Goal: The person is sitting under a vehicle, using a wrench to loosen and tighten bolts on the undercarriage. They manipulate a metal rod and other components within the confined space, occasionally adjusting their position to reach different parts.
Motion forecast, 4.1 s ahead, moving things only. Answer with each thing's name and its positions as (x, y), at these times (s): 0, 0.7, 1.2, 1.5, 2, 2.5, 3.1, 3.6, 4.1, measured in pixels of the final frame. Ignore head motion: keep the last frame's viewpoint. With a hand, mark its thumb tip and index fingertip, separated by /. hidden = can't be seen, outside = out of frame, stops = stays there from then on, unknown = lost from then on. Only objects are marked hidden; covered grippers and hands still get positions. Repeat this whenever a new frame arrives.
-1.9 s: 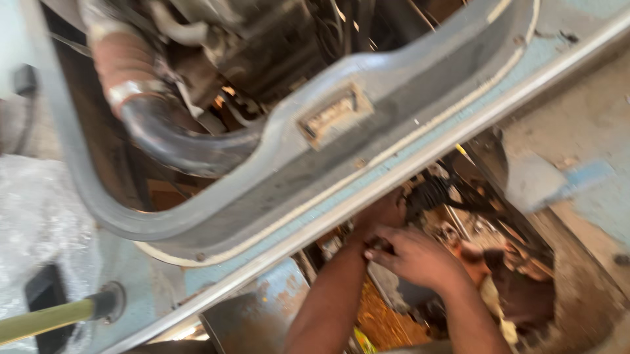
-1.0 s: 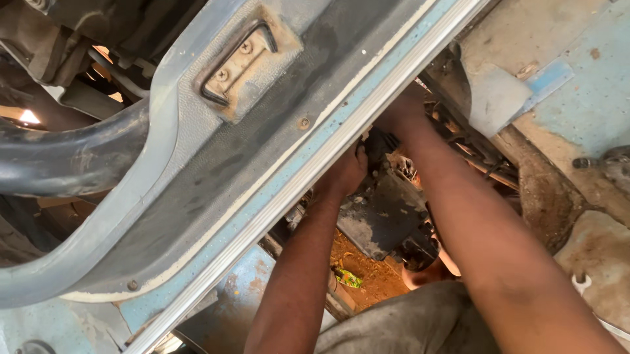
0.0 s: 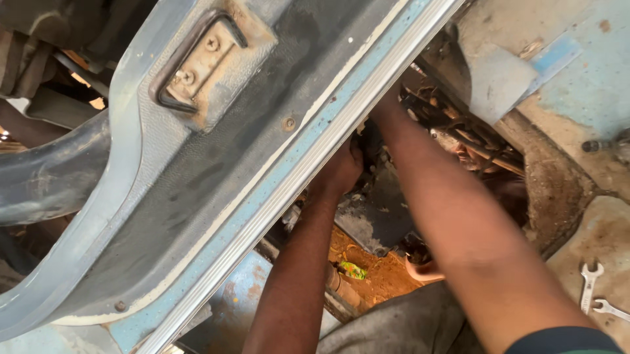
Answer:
black shift linkage with ribbed rubber boot: hidden (393, 126) (387, 119) (382, 111) (387, 128) stops
right hand: (350, 73)/(359, 64) (407, 70)/(401, 74) (394, 64)/(392, 67) (389, 62)/(387, 68) (402, 78)/(397, 80) (411, 78)/(406, 77) (417, 82)/(413, 80) (420, 80)/(415, 74) (422, 85)/(421, 79)

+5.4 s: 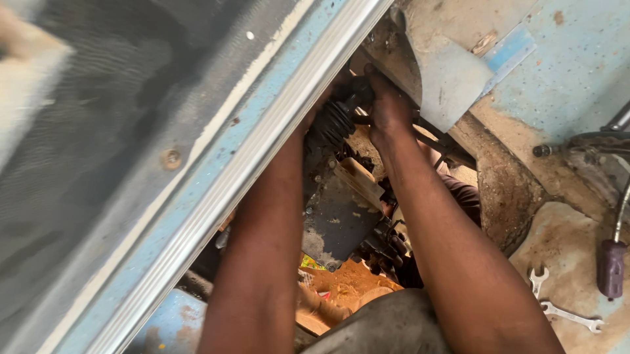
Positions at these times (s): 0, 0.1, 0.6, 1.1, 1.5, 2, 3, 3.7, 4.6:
left hand: (321, 64)/(308, 55) (320, 66)/(307, 58) (302, 68)/(288, 60) (298, 69)/(284, 61) (296, 71)/(282, 62) (295, 70)/(282, 62) (297, 67)/(285, 58) (330, 152)/(314, 108) (328, 154)/(313, 114)
right hand: (367, 69)/(360, 82) (368, 67)/(366, 75) (364, 72)/(372, 64) (368, 73)/(368, 72) (362, 71)/(362, 65) (360, 78)/(360, 67) (362, 81)/(354, 72) (383, 120)/(387, 111) (397, 135)/(399, 144)

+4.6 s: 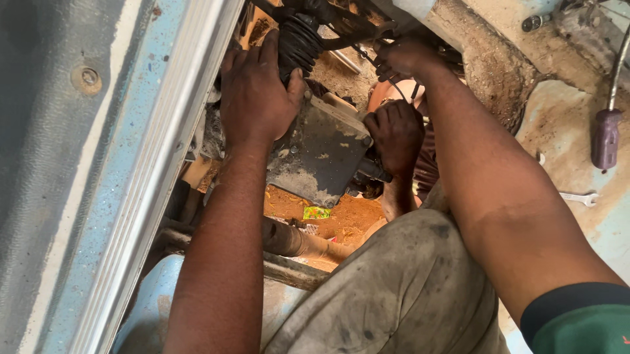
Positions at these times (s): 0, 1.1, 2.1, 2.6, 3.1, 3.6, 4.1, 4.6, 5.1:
left hand: (298, 72)/(269, 30) (291, 69)/(264, 28) (278, 277)/(256, 240) (263, 276)/(244, 239) (271, 297)/(251, 259) (299, 306)/(282, 265) (270, 243)/(251, 221) (276, 58)/(255, 25) (297, 15)/outside
right hand: (374, 46)/(378, 58) (365, 57)/(378, 47) (312, 338)/(323, 311) (320, 342)/(347, 317) (316, 278)/(324, 252) (322, 259)/(321, 241) (313, 246)/(315, 239) (308, 191)/(310, 164) (302, 179)/(303, 162)

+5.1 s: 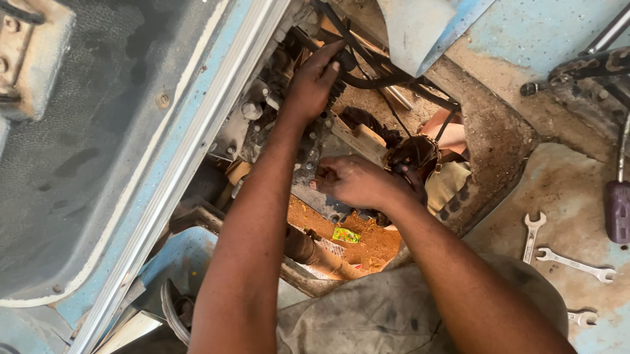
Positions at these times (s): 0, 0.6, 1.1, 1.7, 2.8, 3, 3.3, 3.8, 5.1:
black shift linkage with ribbed rubber boot: (335, 79) (318, 77) stops
left hand: (336, 63)/(340, 41) (315, 113)/(303, 75) (245, 125)/(238, 121) (224, 148)/(221, 144) (220, 156)/(227, 146) (230, 152)/(234, 150) (230, 148)/(230, 142) (224, 148)/(225, 143) (217, 156)/(226, 143)
right hand: (315, 187)/(320, 175) (312, 185)/(323, 176) (311, 184)/(322, 171) (301, 189)/(312, 177) (234, 144)/(228, 131) (232, 140)/(230, 128) (235, 141)/(230, 127) (228, 140)/(226, 127) (223, 135)/(227, 124)

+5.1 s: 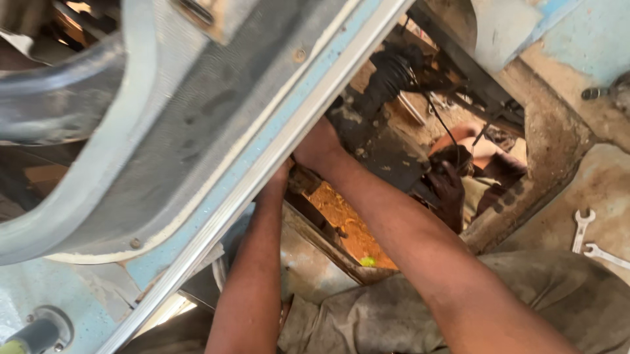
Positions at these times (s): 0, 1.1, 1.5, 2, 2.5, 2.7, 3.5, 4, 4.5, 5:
left hand: (255, 147)/(265, 135) (268, 143)/(276, 134) (266, 142)/(273, 133) (270, 151)/(277, 137) (263, 144)/(273, 131) (263, 144)/(274, 131) (264, 141)/(275, 129) (266, 138)/(276, 128) (271, 137)/(284, 129) (264, 141)/(278, 127)
right hand: (283, 123)/(285, 113) (285, 136)/(287, 113) (287, 133)/(290, 116) (290, 132)/(291, 116) (286, 136)/(285, 110) (285, 134)/(286, 113) (285, 131)/(288, 110) (290, 129)/(291, 114) stops

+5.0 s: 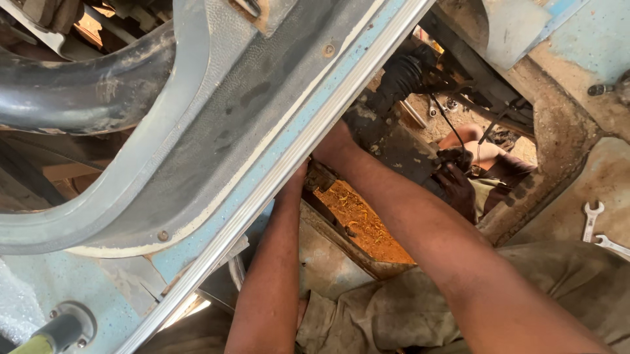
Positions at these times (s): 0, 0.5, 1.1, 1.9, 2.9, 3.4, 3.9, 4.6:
left hand: (269, 147)/(282, 133) (282, 138)/(289, 127) (301, 145)/(300, 150) (280, 142)/(273, 134) (287, 141)/(290, 144) (290, 141)/(287, 140) (287, 139)/(288, 138) (293, 143)/(291, 139)

